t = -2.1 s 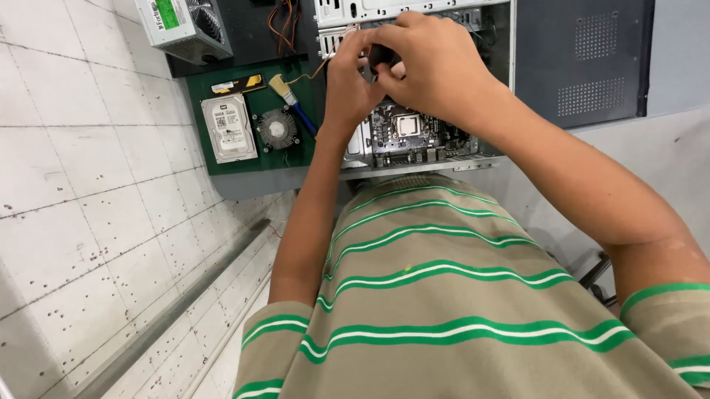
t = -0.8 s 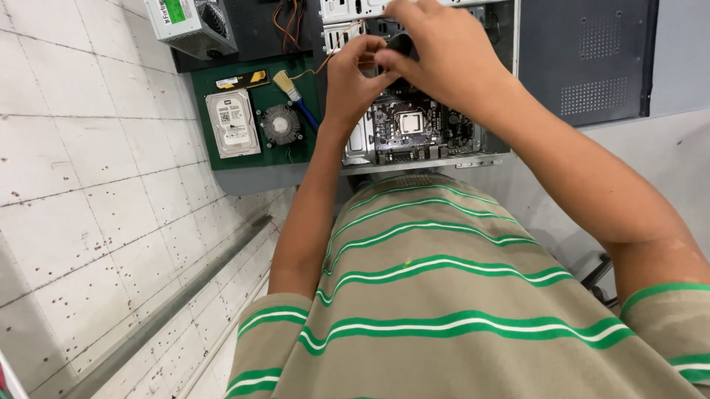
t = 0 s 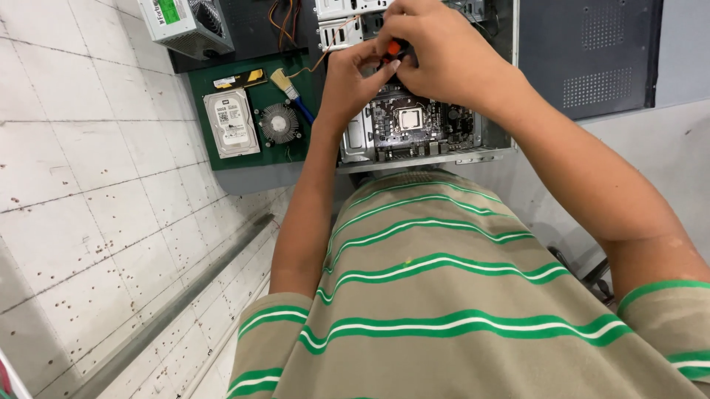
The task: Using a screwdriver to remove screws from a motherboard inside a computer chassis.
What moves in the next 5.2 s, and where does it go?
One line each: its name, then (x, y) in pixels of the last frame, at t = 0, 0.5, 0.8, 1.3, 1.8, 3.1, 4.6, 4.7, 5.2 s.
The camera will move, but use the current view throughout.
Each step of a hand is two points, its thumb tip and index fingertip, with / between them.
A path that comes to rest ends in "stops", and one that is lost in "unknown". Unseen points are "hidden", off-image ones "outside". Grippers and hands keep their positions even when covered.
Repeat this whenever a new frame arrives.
black and orange screwdriver: (394, 50) (397, 54) (400, 43) (404, 34) (401, 33) (399, 46) (397, 55) (393, 54) (387, 45)
left hand: (399, 62)/(399, 47) (394, 67)/(396, 45) (399, 60)/(390, 42) (395, 58)/(400, 40) (401, 61)/(393, 42) (396, 65)/(401, 42) (396, 64)/(402, 54) (404, 66)/(387, 76) (401, 62)/(380, 52)
right hand: (404, 57)/(390, 52) (410, 63)/(393, 49) (399, 53)/(395, 31) (398, 46)/(406, 26) (386, 44)/(404, 25) (418, 47)/(392, 51) (418, 59)/(395, 66) (404, 63)/(383, 60) (397, 51)/(393, 35)

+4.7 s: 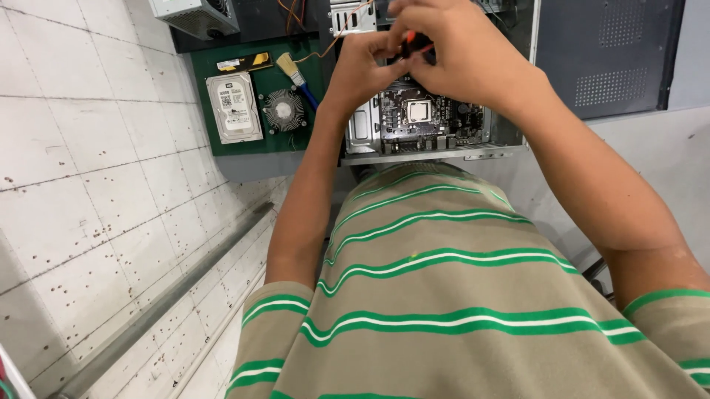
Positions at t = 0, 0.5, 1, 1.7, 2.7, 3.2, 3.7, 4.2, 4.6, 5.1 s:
black and orange screwdriver: (410, 42) (405, 33) (439, 94) (440, 99) (420, 129) (410, 133) (398, 137) (403, 139) stops
left hand: (420, 56)/(401, 66) (419, 52)/(396, 40) (399, 126)/(385, 129) (400, 131)/(400, 133) (395, 141)/(400, 135) (412, 143)/(405, 139) (412, 151)/(418, 139) (412, 145)/(404, 125) (408, 148)/(406, 131) (410, 160)/(418, 133)
right hand: (422, 52)/(400, 48) (415, 40)/(412, 21) (445, 91)/(454, 66) (443, 99)/(452, 78) (411, 134)/(440, 125) (413, 163)/(398, 121) (415, 145)/(403, 159) (411, 150)/(406, 130) (416, 168)/(396, 135) (419, 157)/(421, 154)

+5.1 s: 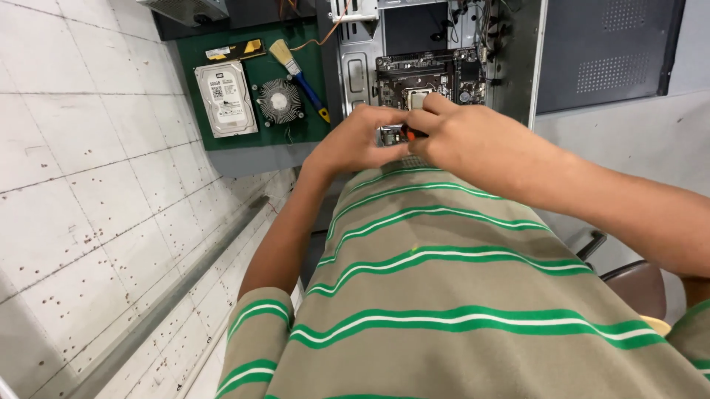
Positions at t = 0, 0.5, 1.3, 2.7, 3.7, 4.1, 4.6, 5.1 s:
left hand: (418, 154)/(427, 125) (427, 140)/(412, 119) (428, 162)/(420, 132) (431, 149)/(410, 124) (412, 152)/(415, 140) (432, 142)/(422, 125) (404, 77)/(375, 83) (403, 89)/(379, 96)
right hand: (429, 151)/(431, 148) (413, 144)/(430, 129) (423, 163)/(413, 138) (415, 144)/(440, 127) (432, 159)/(428, 138) (411, 143)/(449, 128) (448, 149)/(405, 138) (410, 153)/(421, 141)

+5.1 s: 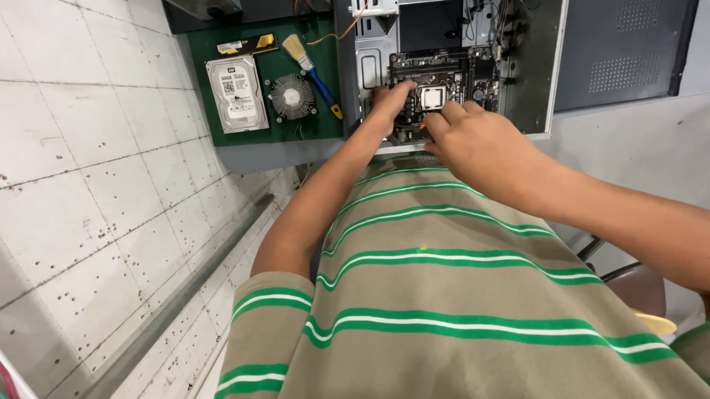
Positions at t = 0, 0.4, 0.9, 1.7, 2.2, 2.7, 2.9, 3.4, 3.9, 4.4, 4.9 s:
right hand: (428, 148)/(440, 135) (430, 127)/(444, 91) (423, 127)/(444, 100) (465, 133)/(434, 147) (477, 125)/(430, 121) (435, 129)/(442, 112) (461, 130)/(434, 139) (466, 129)/(423, 131) (447, 130)/(412, 126) (456, 131)/(429, 138) (465, 133)/(415, 130)

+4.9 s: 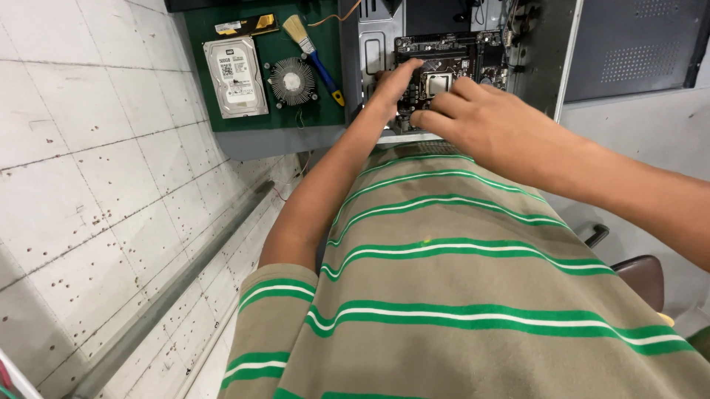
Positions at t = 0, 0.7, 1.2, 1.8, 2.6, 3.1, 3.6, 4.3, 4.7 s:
left hand: (424, 60)/(404, 74) (422, 62)/(394, 78) (421, 65)/(390, 77) (420, 61)/(400, 74) (423, 60)/(396, 77) (423, 60)/(402, 74) (424, 60)/(401, 75) (423, 60)/(405, 75) (422, 61)/(385, 77)
right hand: (470, 124)/(419, 120) (455, 143)/(424, 90) (486, 105)/(437, 109) (470, 121)/(458, 121) (435, 134)/(450, 107) (457, 123)/(421, 124) (463, 120)/(420, 117) (451, 119)/(432, 124) (431, 120)/(443, 96)

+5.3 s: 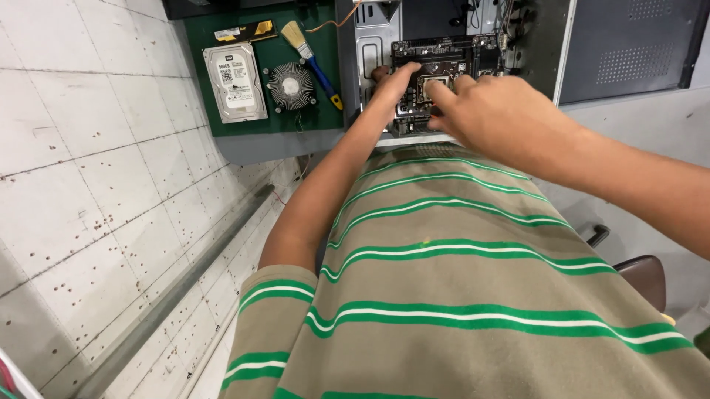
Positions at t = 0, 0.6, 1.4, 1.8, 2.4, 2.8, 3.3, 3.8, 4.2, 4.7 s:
black and orange screwdriver: (435, 112) (566, 101) (567, 122) (566, 123) (567, 123) (577, 116) (567, 121) (564, 122) (561, 125) (544, 132)
right hand: (434, 123)/(441, 92) (588, 106)/(584, 98) (584, 129)/(584, 122) (582, 131)/(577, 121) (585, 131)/(582, 123) (594, 123)/(593, 116) (584, 127)/(581, 121) (581, 128)/(579, 122) (573, 129)/(579, 125) (547, 136)/(579, 147)

